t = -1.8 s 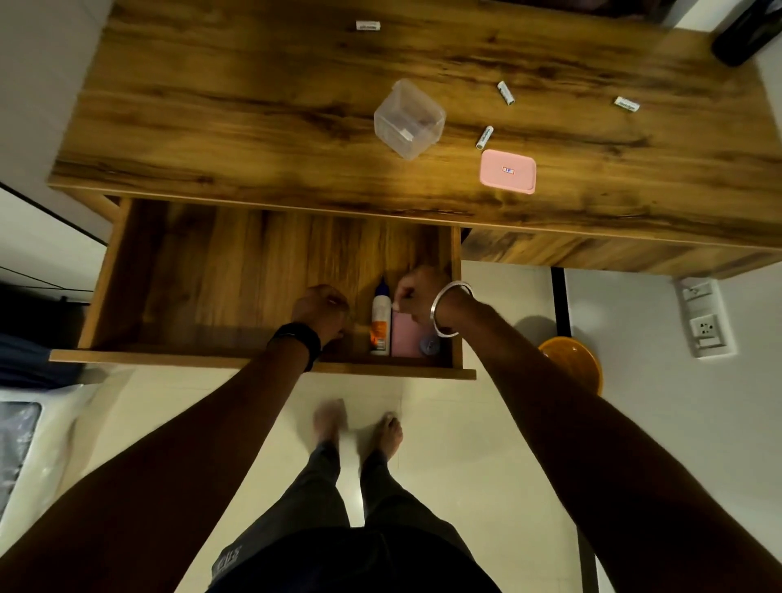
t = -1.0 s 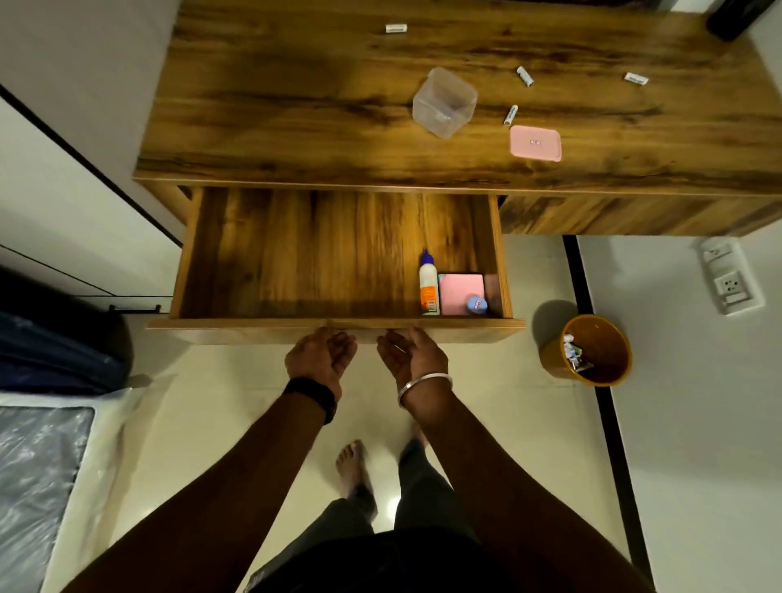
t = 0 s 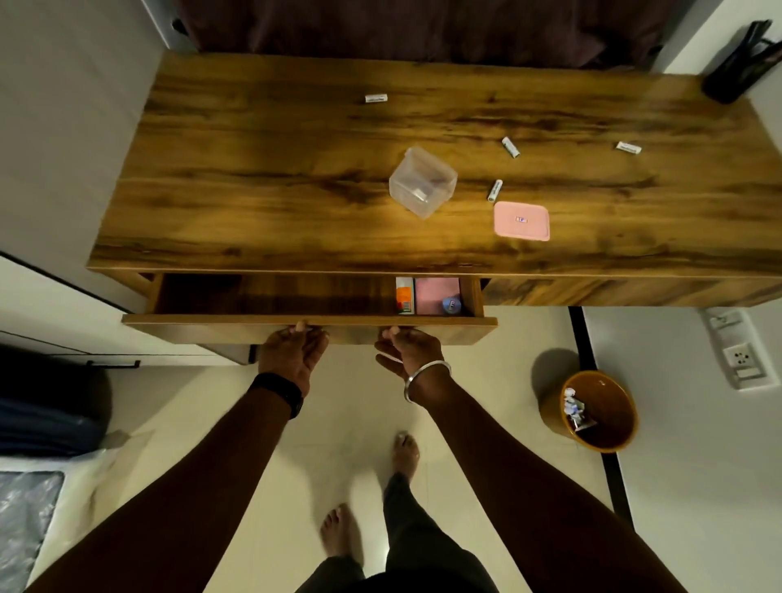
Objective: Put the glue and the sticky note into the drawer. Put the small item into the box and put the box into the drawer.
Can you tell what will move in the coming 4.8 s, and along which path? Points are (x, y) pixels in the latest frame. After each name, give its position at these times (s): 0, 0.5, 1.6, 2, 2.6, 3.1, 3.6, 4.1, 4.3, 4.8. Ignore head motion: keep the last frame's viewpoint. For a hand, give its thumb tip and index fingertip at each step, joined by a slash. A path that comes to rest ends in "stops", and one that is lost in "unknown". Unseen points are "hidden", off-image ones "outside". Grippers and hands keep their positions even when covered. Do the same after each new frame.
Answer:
wooden drawer: (312, 312) (302, 283) (303, 275) hidden hidden hidden hidden hidden hidden hidden
clear plastic box: (423, 182) (423, 182) (423, 180) (426, 161) (433, 167) stops
small white battery: (376, 98) (376, 98) (376, 98) (376, 98) (376, 98) (376, 98) (424, 76) (549, 127) (562, 144) (584, 143)
left hand: (304, 323)/(310, 325) (319, 283)/(316, 278) (397, 175)/(391, 183) (417, 170)/(399, 149) (386, 142)/(375, 133) (357, 106)/(362, 96) (390, 102)/(392, 94) (507, 143)/(523, 127) (509, 144)/(520, 142) (521, 139)/(531, 134)
right hand: (391, 331)/(384, 337) (397, 283)/(392, 291) (443, 177)/(446, 190) (445, 179)/(460, 157) (472, 139)/(470, 125) (382, 107)/(380, 89) (430, 86)/(417, 68) (532, 131)/(540, 123) (551, 147)/(552, 144) (573, 152)/(575, 138)

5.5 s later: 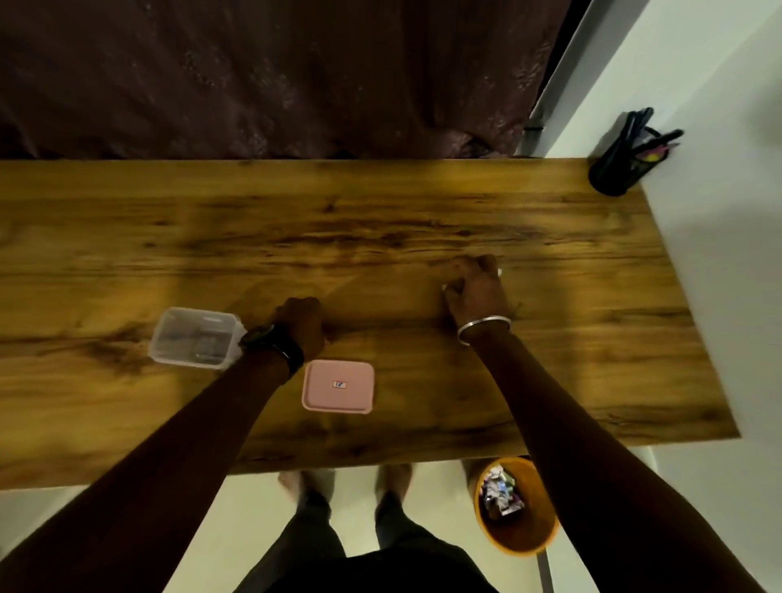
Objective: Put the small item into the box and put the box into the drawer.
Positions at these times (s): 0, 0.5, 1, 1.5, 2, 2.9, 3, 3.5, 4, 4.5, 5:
clear plastic box: (197, 339) (197, 339) (197, 339) (197, 339) (197, 339) (226, 346) (241, 349) (242, 382) (253, 369) stops
pink plastic lid: (338, 386) (338, 386) (338, 386) (338, 386) (338, 386) (332, 389) (328, 389) (259, 360) stops
small white battery: (446, 289) (478, 272) (385, 283) (204, 299) hidden hidden hidden hidden hidden hidden hidden
small white battery: (376, 284) (395, 290) (329, 262) hidden hidden hidden hidden hidden hidden hidden hidden
small white battery: (496, 271) (448, 279) (392, 289) hidden hidden hidden hidden hidden hidden hidden hidden
left hand: (323, 332)/(313, 317) (406, 295)/(405, 295) (344, 264)/(352, 263) (143, 286)/(159, 293) (133, 308)/(166, 313) (240, 377)/(214, 309) (252, 380)/(229, 312) (259, 413)/(249, 322) (246, 397)/(229, 322) (239, 388)/(231, 324) (246, 399)/(233, 326)
right hand: (449, 289)/(455, 266) (470, 275)/(480, 272) (393, 264)/(382, 266) (195, 299)/(189, 296) (208, 299)/(196, 304) (319, 420)/(326, 362) (313, 422)/(327, 364) (251, 399)/(254, 321) (264, 400)/(259, 316) (266, 395)/(268, 322) (259, 396)/(267, 327)

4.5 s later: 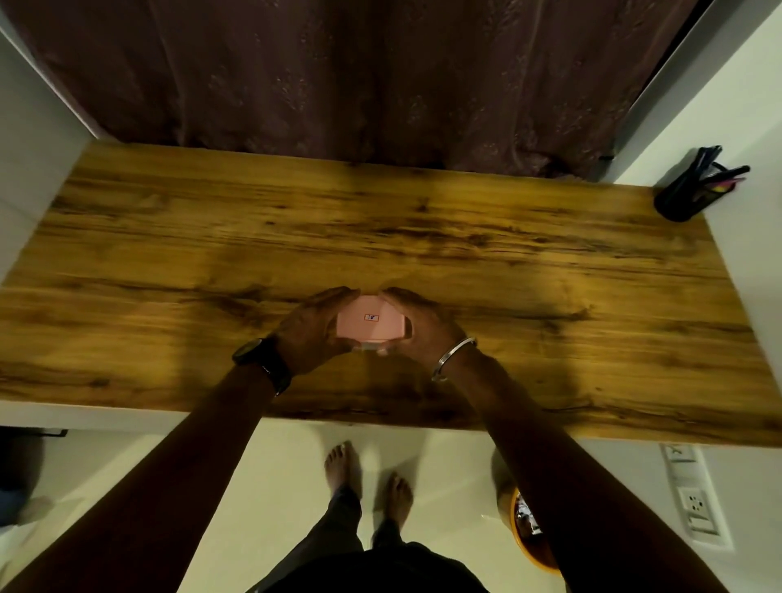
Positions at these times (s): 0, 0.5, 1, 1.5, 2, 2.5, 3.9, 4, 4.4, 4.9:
wooden drawer: hidden hidden (203, 419) (203, 419) (173, 411) (190, 440) (151, 503) (151, 503) (166, 484) (177, 447)
clear plastic box: (371, 329) (371, 332) (335, 392) (284, 500) (266, 495) (240, 518) (235, 509) stops
pink plastic lid: (371, 318) (371, 320) (336, 382) (288, 492) (268, 490) (242, 513) (237, 505) stops
left hand: (355, 345)/(352, 290) (360, 356)/(352, 293) (322, 420)/(306, 348) (269, 527)/(268, 448) (252, 523)/(245, 454) (222, 556)/(213, 473) (139, 519)/(146, 541) (132, 557)/(139, 571) (156, 546)/(171, 534) (176, 460)/(196, 457)
right hand: (380, 353)/(384, 292) (376, 353)/(384, 296) (342, 423)/(352, 350) (294, 511)/(328, 458) (375, 432)/(342, 423) (377, 477)/(346, 460) (290, 566)/(285, 563) (309, 561)/(304, 554) (313, 545)/(297, 541) (317, 463)/(304, 464)

